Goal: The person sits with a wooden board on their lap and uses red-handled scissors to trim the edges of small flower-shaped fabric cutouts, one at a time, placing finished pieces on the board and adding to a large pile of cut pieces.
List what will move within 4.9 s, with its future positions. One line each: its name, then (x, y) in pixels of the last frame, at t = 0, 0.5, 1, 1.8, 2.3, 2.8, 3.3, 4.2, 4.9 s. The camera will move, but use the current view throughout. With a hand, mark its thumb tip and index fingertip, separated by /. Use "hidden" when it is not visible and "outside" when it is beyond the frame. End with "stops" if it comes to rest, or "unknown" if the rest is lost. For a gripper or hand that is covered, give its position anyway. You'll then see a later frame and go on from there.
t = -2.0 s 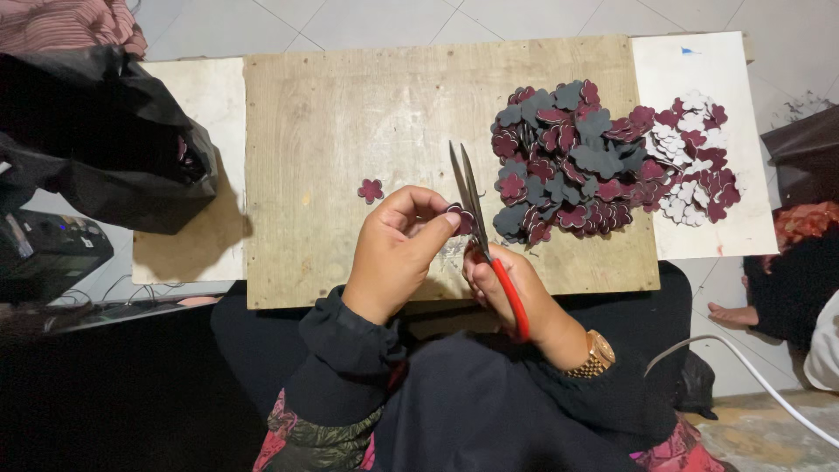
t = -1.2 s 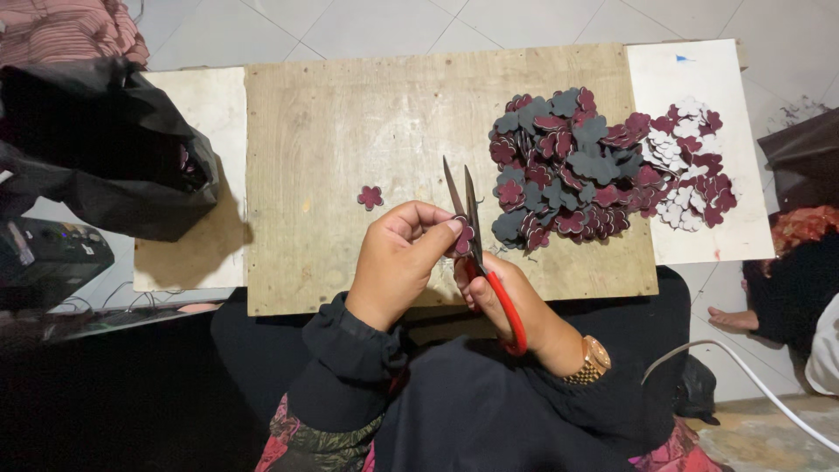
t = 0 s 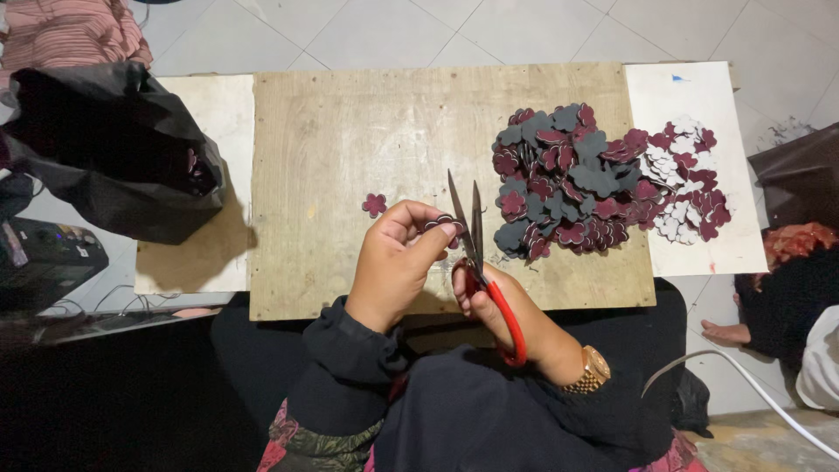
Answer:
left hand: (447, 228)/(445, 220) (452, 228)/(446, 223) (447, 225)/(447, 214) (442, 234)/(429, 203) (443, 239)/(426, 207) (428, 227)/(431, 214) (451, 233)/(448, 239) (449, 232)/(449, 237) (443, 227)/(443, 235)

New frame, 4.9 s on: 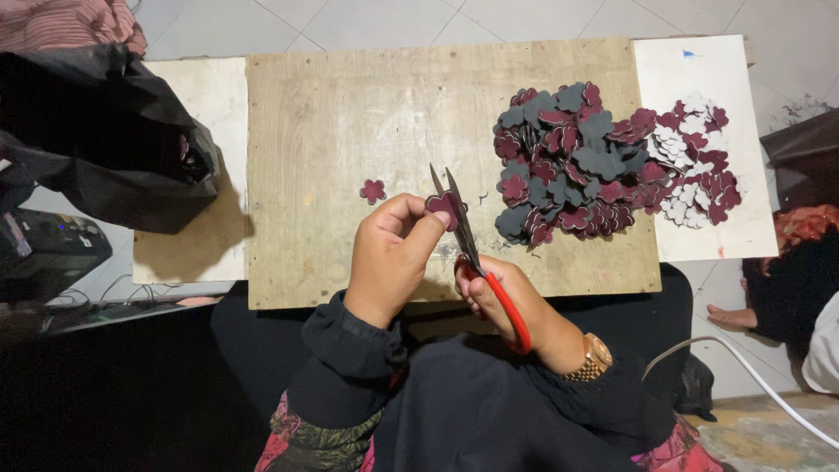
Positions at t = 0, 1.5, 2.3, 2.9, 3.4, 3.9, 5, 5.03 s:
maroon fabric flower cutout: (444, 210) (466, 234) (466, 235) (462, 231) (454, 228) stops
left hand: (442, 214)/(442, 222) (463, 238)/(458, 234) (458, 236)/(456, 237) (456, 231)/(454, 228) (446, 222)/(445, 222) (436, 219)/(434, 216) (445, 222)/(442, 222) (445, 222)/(442, 221)
right hand: (474, 284)/(466, 295) (492, 296)/(455, 286) (483, 284)/(458, 284) (480, 279)/(464, 286) (479, 280)/(468, 290) (475, 275)/(469, 290) (472, 281)/(456, 283) (472, 281)/(456, 283)

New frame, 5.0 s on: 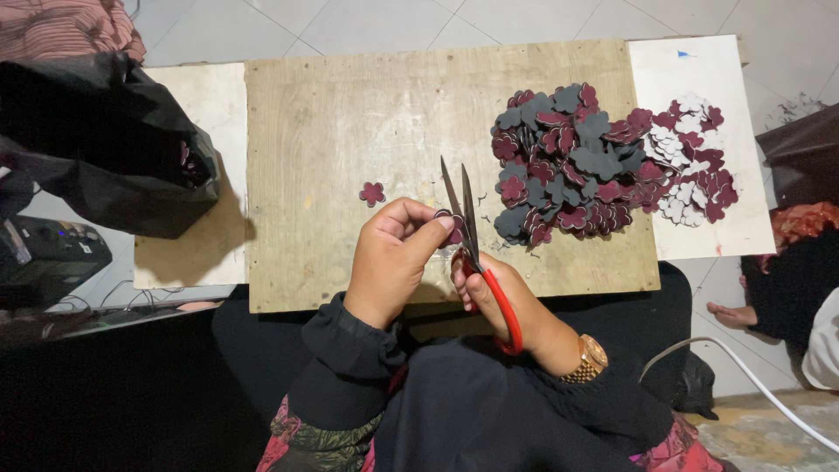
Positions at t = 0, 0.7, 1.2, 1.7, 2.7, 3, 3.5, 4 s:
maroon fabric flower cutout: (450, 227) (434, 215) (441, 218) (438, 218) (445, 218) (445, 215) (441, 220) (446, 225)
left hand: (444, 223)/(441, 222) (440, 220)/(438, 203) (446, 224)/(437, 205) (443, 222)/(434, 212) (445, 225)/(431, 200) (445, 222)/(437, 214) (436, 226)/(431, 218) (444, 231)/(438, 223)
right hand: (472, 281)/(456, 284) (473, 285)/(459, 288) (466, 286)/(458, 285) (468, 281)/(461, 288) (473, 290)/(459, 286) (474, 283)/(463, 284) (474, 291)/(468, 291) (478, 301)/(459, 291)

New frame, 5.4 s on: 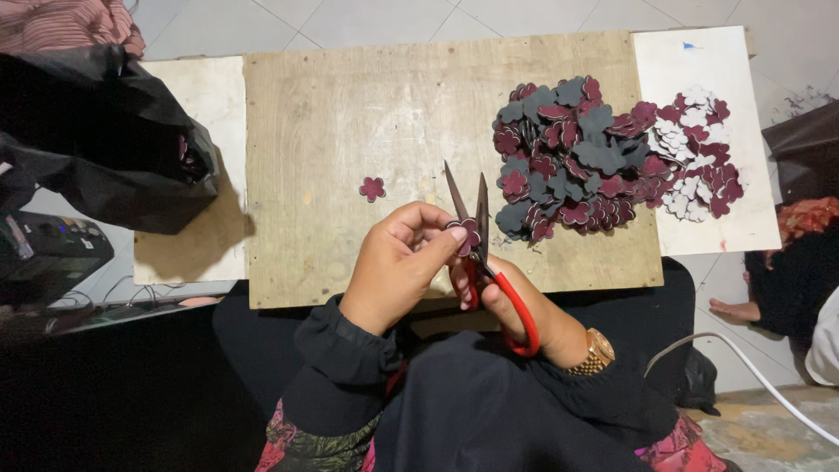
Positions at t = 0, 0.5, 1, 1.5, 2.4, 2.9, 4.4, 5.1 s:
maroon fabric flower cutout: (464, 236) (466, 237) (461, 233) (448, 228) (447, 224) (448, 221) stops
left hand: (458, 237)/(456, 236) (460, 238)/(456, 241) (454, 232)/(452, 236) (443, 225)/(443, 218) (443, 220)/(445, 219) (443, 218)/(446, 217) (446, 220)/(442, 212) (445, 217)/(440, 212)
right hand: (495, 293)/(456, 282) (485, 287)/(462, 285) (482, 282)/(466, 286) (475, 274)/(471, 283) (472, 288)/(452, 282) (468, 278)/(457, 285) stops

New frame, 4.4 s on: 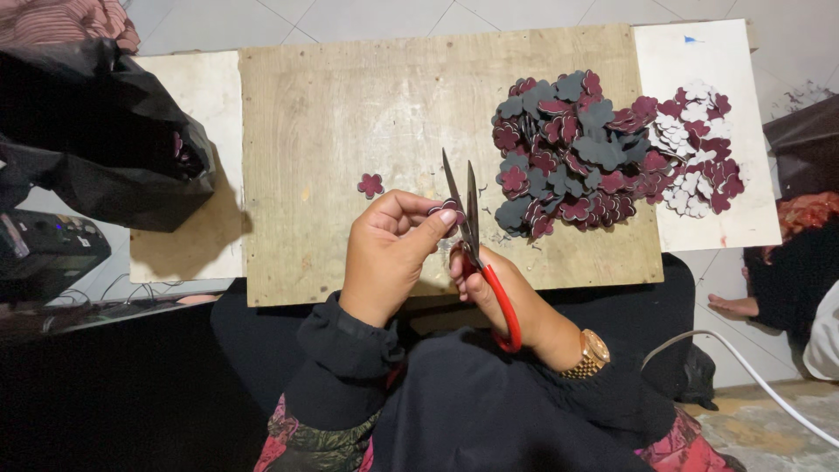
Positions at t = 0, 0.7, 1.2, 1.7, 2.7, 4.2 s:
maroon fabric flower cutout: (448, 215) (447, 212) (439, 208) (442, 214) (436, 218) (463, 238)
left hand: (445, 217)/(441, 209) (445, 214)/(440, 209) (437, 211)/(433, 181) (439, 216)/(421, 190) (429, 222)/(419, 210) (455, 237)/(449, 238)
right hand: (472, 279)/(455, 277) (470, 274)/(460, 280) (474, 279)/(458, 278) (467, 292)/(455, 280) (466, 291)/(464, 291) (498, 299)/(455, 285)

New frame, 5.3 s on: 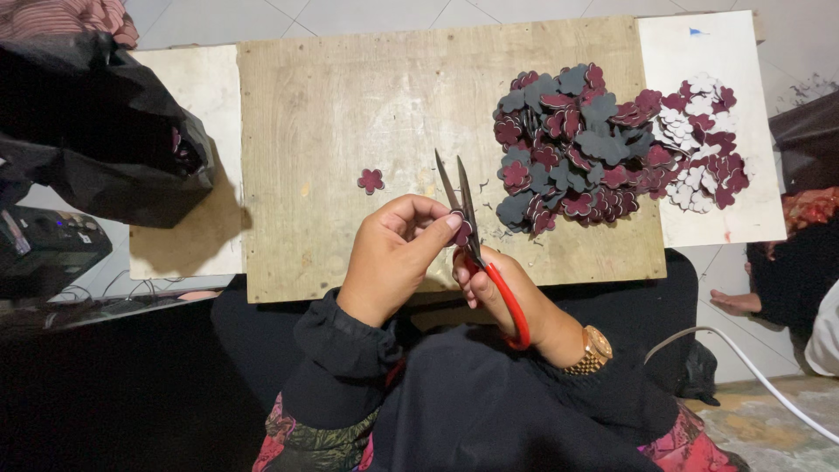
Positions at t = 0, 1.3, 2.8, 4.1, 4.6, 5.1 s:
maroon fabric flower cutout: (458, 228) (436, 223) (435, 215) (433, 213) (432, 210) (439, 212)
left hand: (453, 223)/(453, 222) (434, 217)/(435, 211) (442, 216)/(436, 206) (437, 219)/(426, 199) (429, 213)/(429, 200) (440, 215)/(428, 188)

